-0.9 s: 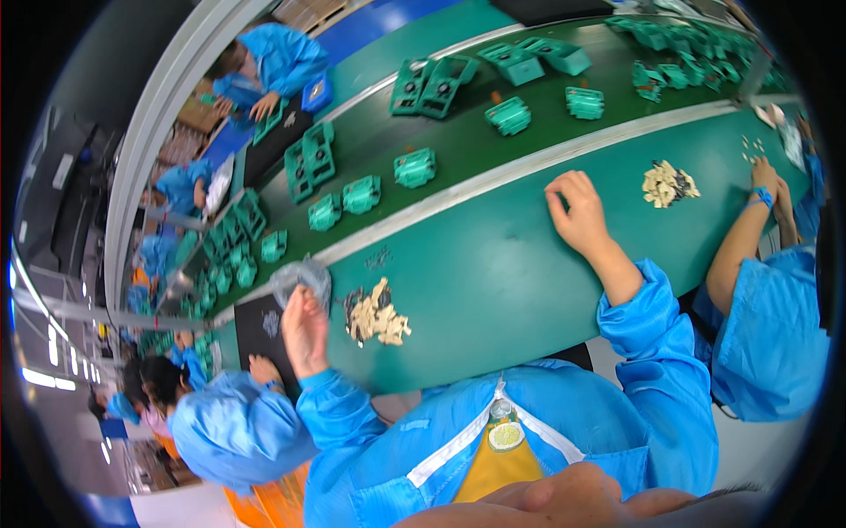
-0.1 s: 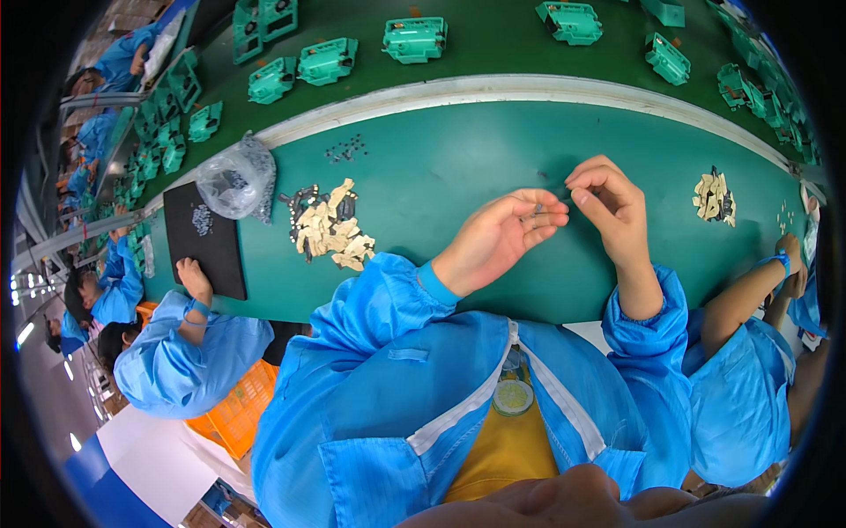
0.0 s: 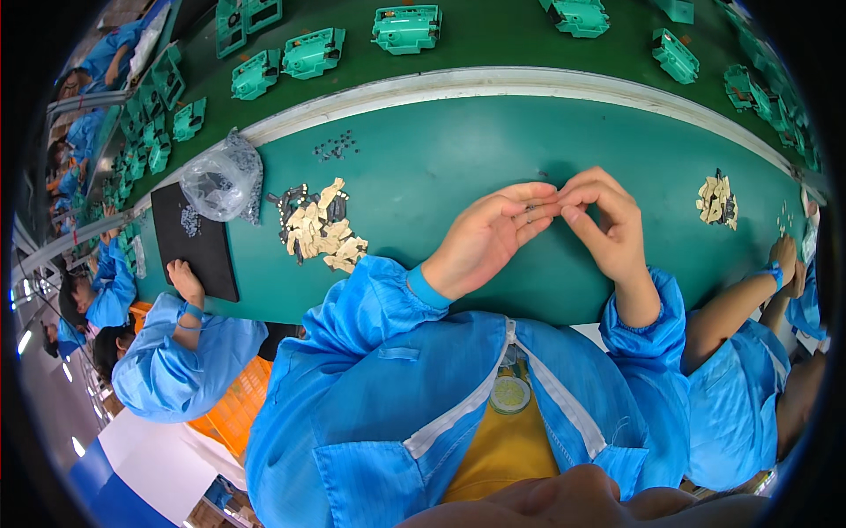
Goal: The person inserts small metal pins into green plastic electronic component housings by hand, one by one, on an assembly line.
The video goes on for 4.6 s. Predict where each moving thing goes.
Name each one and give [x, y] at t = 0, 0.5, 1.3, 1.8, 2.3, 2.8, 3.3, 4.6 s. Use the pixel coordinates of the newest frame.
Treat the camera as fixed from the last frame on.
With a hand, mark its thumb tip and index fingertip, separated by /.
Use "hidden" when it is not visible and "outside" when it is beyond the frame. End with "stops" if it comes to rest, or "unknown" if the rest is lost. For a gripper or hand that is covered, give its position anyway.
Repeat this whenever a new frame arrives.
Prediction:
bunch of small metal pins: [538, 213] [531, 219] [454, 213] [420, 201] [423, 206] [442, 215] [449, 221] hidden
left hand: [516, 192]/[553, 191] [495, 169]/[560, 189] [443, 189]/[477, 184] [402, 180]/[433, 167] [407, 187]/[445, 176] [401, 181]/[468, 164] [405, 182]/[481, 172] unknown
right hand: [569, 210]/[566, 204] [563, 220]/[565, 208] [459, 184]/[461, 184] [412, 175]/[416, 175] [391, 138]/[385, 129] [475, 201]/[471, 193] [488, 215]/[481, 207] [634, 47]/[637, 50]

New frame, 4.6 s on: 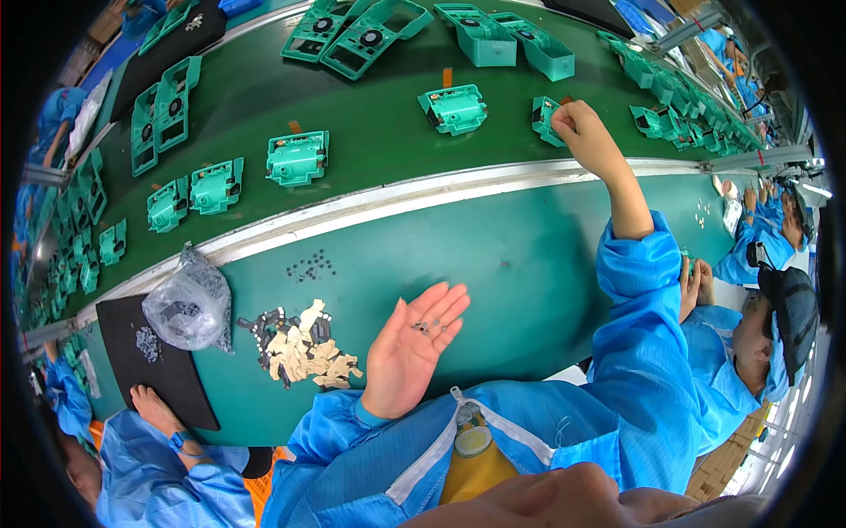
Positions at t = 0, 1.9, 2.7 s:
right hand: [557, 123]/[559, 125] [547, 122]/[549, 131] [536, 121]/[537, 126]

